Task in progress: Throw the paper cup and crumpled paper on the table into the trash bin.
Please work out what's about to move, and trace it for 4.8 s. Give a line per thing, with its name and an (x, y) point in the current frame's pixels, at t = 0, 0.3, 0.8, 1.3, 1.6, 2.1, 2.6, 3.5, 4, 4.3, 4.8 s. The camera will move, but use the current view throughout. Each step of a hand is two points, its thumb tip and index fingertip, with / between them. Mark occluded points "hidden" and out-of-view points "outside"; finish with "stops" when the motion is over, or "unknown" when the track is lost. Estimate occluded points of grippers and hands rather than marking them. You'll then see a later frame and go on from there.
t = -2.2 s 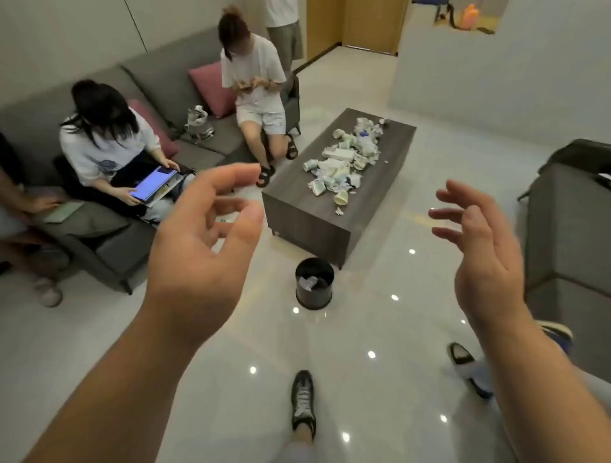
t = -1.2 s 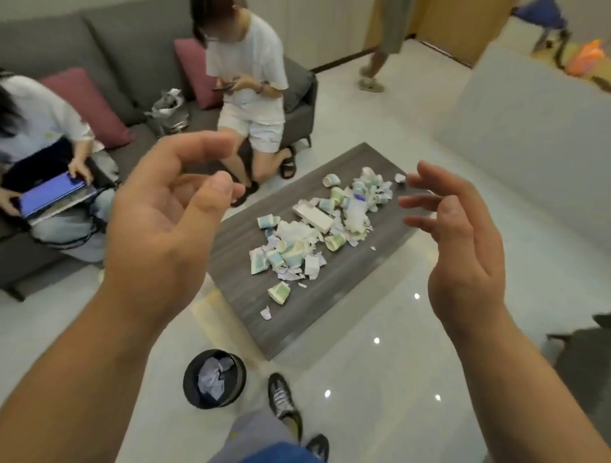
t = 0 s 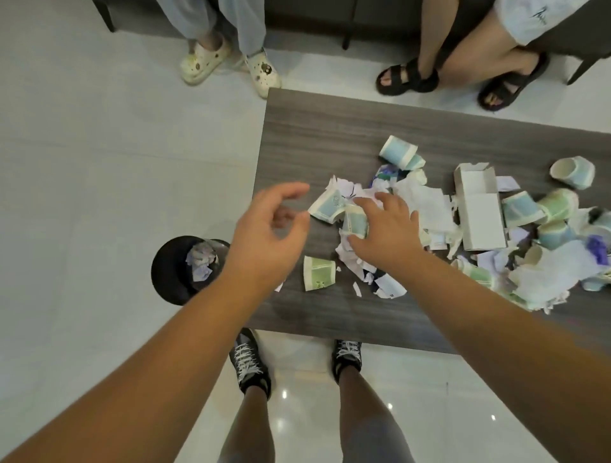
blue paper cup: (354, 221) (348, 216) (360, 216) (375, 182) (301, 170) (159, 242) (208, 275) stops
green paper cup: (319, 273) (319, 273) (319, 273) (319, 273) (319, 273) (319, 273) (319, 273) (242, 260) (175, 268) stops
small paper scrap: (279, 287) (279, 283) (279, 276) (293, 274) (298, 278) (298, 278) (298, 278) (298, 278) (286, 274) (200, 277) (124, 271)
flattened blue paper cup: (327, 205) (327, 205) (327, 205) (327, 205) (327, 205) (327, 205) (327, 205) (327, 205) (327, 205) (327, 205) (313, 205)
left hand: (305, 214)/(311, 186) (296, 250)/(300, 226) (287, 273)/(279, 256) (292, 278)/(287, 264) (264, 271)/(263, 258) (98, 295)/(103, 282) (154, 269)/(163, 261) (232, 251)/(219, 247) (193, 271)/(197, 270) (218, 275)/(216, 275) (174, 273)/(170, 270)
right hand: (350, 236)/(358, 199) (340, 235)/(351, 196) (350, 229)/(359, 203) (347, 199)/(366, 167) (264, 193)/(281, 157) (124, 261)/(140, 233) (213, 244)/(206, 236) (261, 278)/(261, 244) (299, 282)/(298, 275) (223, 281)/(214, 274) (287, 220)/(288, 198)

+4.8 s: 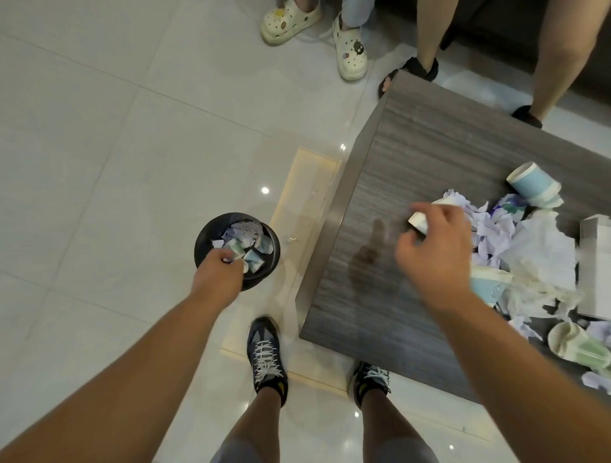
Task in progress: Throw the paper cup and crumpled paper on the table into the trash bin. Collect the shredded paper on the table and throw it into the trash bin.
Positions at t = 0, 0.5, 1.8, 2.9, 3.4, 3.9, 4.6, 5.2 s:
flattened blue paper cup: (422, 220) (439, 226) hidden hidden hidden hidden hidden hidden
dented blue paper cup: (488, 284) hidden (471, 280) (377, 275) (254, 259) (248, 240) hidden hidden
small white tissue piece: hidden hidden hidden (370, 257) (313, 278) (301, 273) (229, 260) (229, 260)
crumpled lilac paper: (450, 306) (450, 306) (450, 306) (450, 306) (450, 306) (450, 306) (450, 306) (440, 298)
left hand: (240, 258)/(232, 252) (343, 277)/(345, 264) (269, 268)/(277, 275) (369, 271)/(378, 274) (263, 252)/(250, 256) (293, 255)/(302, 269) (279, 273)/(281, 270) (490, 344)/(465, 289)
right hand: (411, 235)/(415, 208) (434, 236)/(438, 210) (461, 299)/(487, 258) (371, 286)/(359, 289) (342, 279)/(326, 267) (319, 257)/(309, 249) (428, 319)/(422, 311) (543, 346)/(559, 326)

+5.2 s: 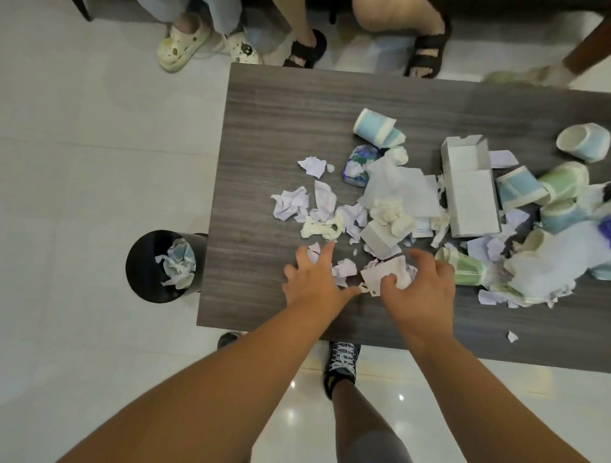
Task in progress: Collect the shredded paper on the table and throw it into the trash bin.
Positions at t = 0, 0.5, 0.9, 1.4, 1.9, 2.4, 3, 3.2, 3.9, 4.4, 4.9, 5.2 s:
crumpled lilac paper: (317, 258) (354, 268) (364, 254) (316, 255) (189, 259) (143, 258) (171, 265) stops
white folded paper card: (386, 275) (389, 268) (372, 273) (327, 268) (195, 267) (161, 275) hidden hidden hidden hidden hidden hidden
wad of crumpled paper and tissue: (311, 210) (311, 210) (311, 210) (311, 210) (311, 210) (311, 210) (311, 210) (320, 206) (335, 225) (303, 231) (266, 239) (251, 225)
small white paper box: (380, 239) (380, 239) (380, 239) (380, 239) (380, 239) (380, 239) (376, 232) (375, 230) (378, 231) (396, 235) (356, 241) (301, 236)
large white tissue sheet: (401, 189) (401, 189) (401, 189) (401, 189) (401, 189) (401, 189) (401, 189) (401, 189) (404, 201) (394, 208) (379, 213) (381, 228)
left hand: (359, 287)/(331, 243) (350, 274)/(347, 266) (354, 261)/(364, 247) (329, 256)/(320, 248) (182, 260)/(176, 257) (142, 250)/(121, 261) (280, 244)/(277, 219) (329, 221)/(304, 172) (334, 234)/(338, 232) (313, 237)/(312, 241) (268, 244)/(266, 238) (253, 230)/(252, 226)
right hand: (392, 276)/(410, 253) (379, 271)/(398, 257) (375, 266)/(372, 256) (333, 246)/(315, 248) (229, 256)/(222, 256) (235, 251)/(225, 250) (347, 232)/(350, 217) (374, 219)/(395, 193) (364, 234)/(379, 214) (375, 227)/(380, 233) (348, 240)/(351, 237) (293, 232)/(301, 228)

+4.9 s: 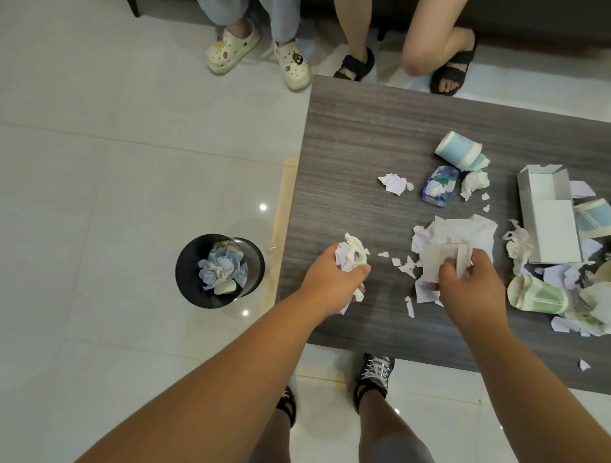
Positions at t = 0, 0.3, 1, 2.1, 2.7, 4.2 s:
wad of crumpled paper and tissue: (350, 254) (333, 238) (327, 242) (243, 246) hidden hidden
small white paper box: (442, 262) (379, 252) (362, 242) (338, 236) (249, 257) hidden
large white tissue sheet: (463, 235) (464, 250) (464, 250) (464, 250) (464, 250) (471, 231)
left hand: (366, 261)/(361, 254) (347, 246)/(341, 241) (345, 244)/(332, 239) (249, 244)/(223, 246) (240, 255)/(247, 253) (456, 237)/(461, 255)
right hand: (451, 262)/(451, 260) (387, 250)/(393, 246) (376, 234)/(375, 226) (338, 229)/(341, 218) (246, 239)/(244, 242) (474, 235)/(475, 232)

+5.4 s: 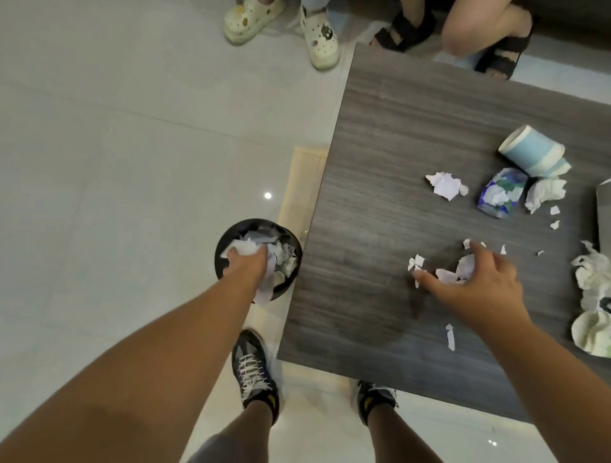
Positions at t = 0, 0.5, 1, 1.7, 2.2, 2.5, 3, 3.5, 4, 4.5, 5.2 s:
large white tissue sheet: (256, 263) (266, 264) (276, 266) stops
bunch of torn paper scraps: (458, 270) (423, 276) (431, 323) (431, 323) (440, 309) (399, 300) (298, 278) hidden hidden hidden hidden
small paper scrap: hidden hidden hidden hidden hidden hidden (334, 279) (334, 279) (335, 281) (263, 243) hidden
left hand: (264, 246)/(233, 250) (292, 266)/(296, 253) (407, 297)/(407, 303) (372, 298)/(382, 295) (381, 323)/(392, 320) (396, 308)/(416, 311) (293, 268)/(295, 262) (247, 245)/(253, 244) (331, 281)/(333, 279) (266, 249)/(253, 236) (392, 308)/(384, 299)
right hand: (414, 271)/(466, 244) (419, 285)/(426, 267) (452, 275)/(446, 266) (439, 334)/(460, 283) (437, 311)/(441, 311) (397, 297)/(397, 299) (383, 282)/(370, 262) (479, 312)/(467, 298) (442, 326)/(461, 316) (454, 339)/(449, 337) (524, 173)/(552, 116)

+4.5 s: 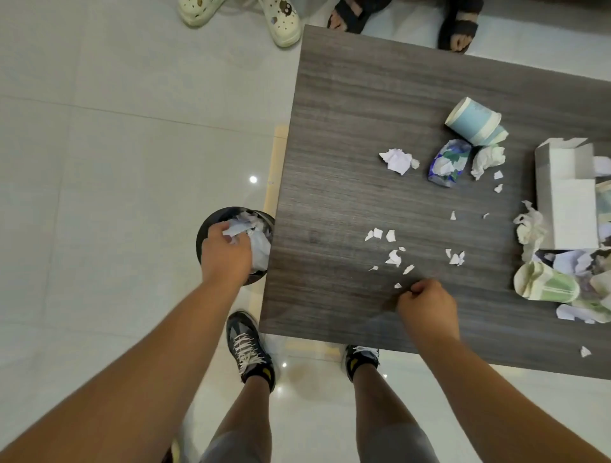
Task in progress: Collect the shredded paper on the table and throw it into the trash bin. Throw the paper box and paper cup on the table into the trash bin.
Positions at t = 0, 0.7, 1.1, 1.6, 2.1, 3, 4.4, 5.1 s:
stacked blue paper cups: (475, 122) (472, 116) (488, 127) (332, 231) (218, 232) (221, 232) (221, 232) hidden
blue patterned wrapper with tissue: (449, 162) (449, 162) (449, 162) (449, 162) (449, 162) (345, 232) (216, 229) hidden
torn lilac paper piece: (397, 160) (397, 160) (397, 160) (397, 160) (397, 160) (397, 160) (295, 262) hidden
left hand: (238, 235)/(227, 224) (356, 276)/(350, 270) (356, 275)/(350, 272) (348, 222)/(360, 228) (242, 237)/(234, 254) (321, 234)/(354, 248) (280, 245)/(305, 255) (288, 258)/(291, 260)
right hand: (414, 298)/(409, 297) (465, 143)/(487, 87) (479, 148)/(495, 116) (338, 266)/(352, 204) (406, 217)/(399, 203) (350, 227)/(339, 220) (293, 271)/(297, 259) (526, 267)/(516, 257)

